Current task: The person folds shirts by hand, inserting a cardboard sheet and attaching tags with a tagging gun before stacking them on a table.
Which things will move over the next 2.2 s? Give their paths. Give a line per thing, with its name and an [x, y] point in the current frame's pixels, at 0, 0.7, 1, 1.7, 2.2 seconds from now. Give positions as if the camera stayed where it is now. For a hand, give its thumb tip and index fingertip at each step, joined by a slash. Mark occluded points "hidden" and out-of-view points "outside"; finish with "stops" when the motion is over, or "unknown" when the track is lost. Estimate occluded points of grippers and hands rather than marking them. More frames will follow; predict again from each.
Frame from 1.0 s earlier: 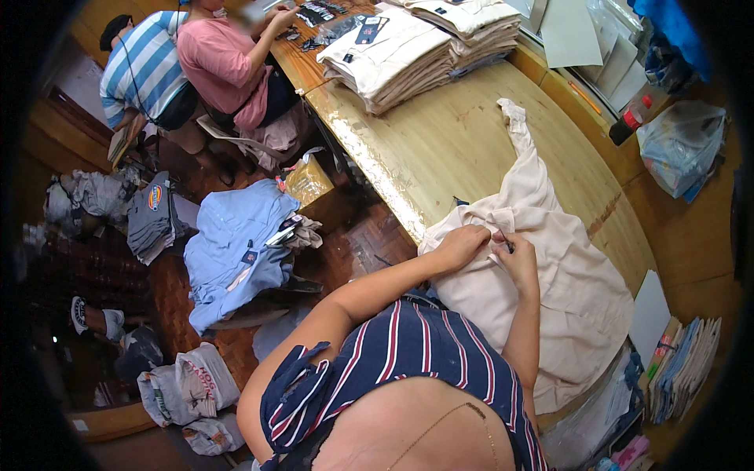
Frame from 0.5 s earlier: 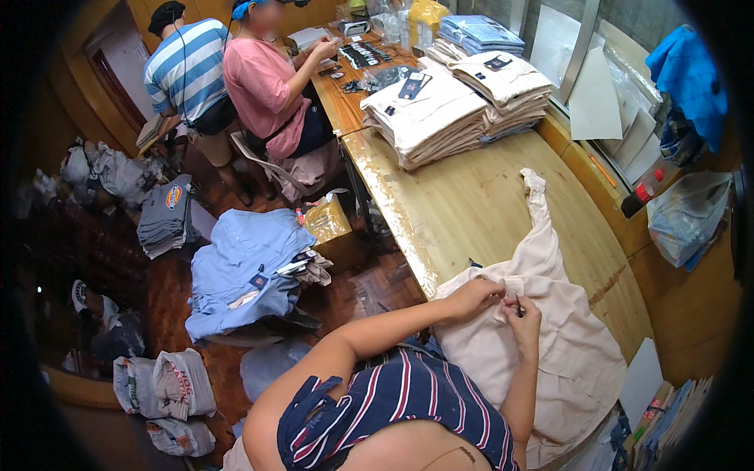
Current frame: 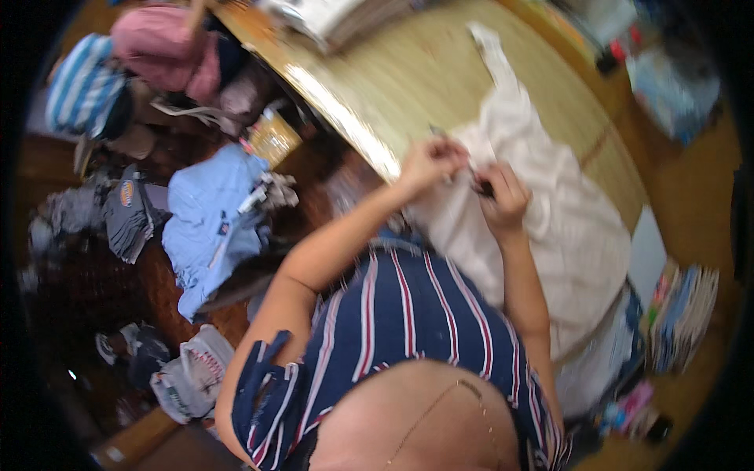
cream long-sleeved shirt: [536, 218] [515, 218] [510, 224] [513, 230] [516, 234]
black thread snips: [482, 184] [504, 187] [493, 190] [494, 189] [496, 195]
left hand: [465, 165]/[465, 157] [463, 183]/[463, 170] [466, 188]/[466, 179] [470, 192]/[467, 185] [474, 196]/[473, 189]
right hand: [482, 183]/[484, 173] [484, 193]/[488, 177] [483, 201]/[485, 189] [485, 201]/[483, 186] [488, 205]/[484, 194]

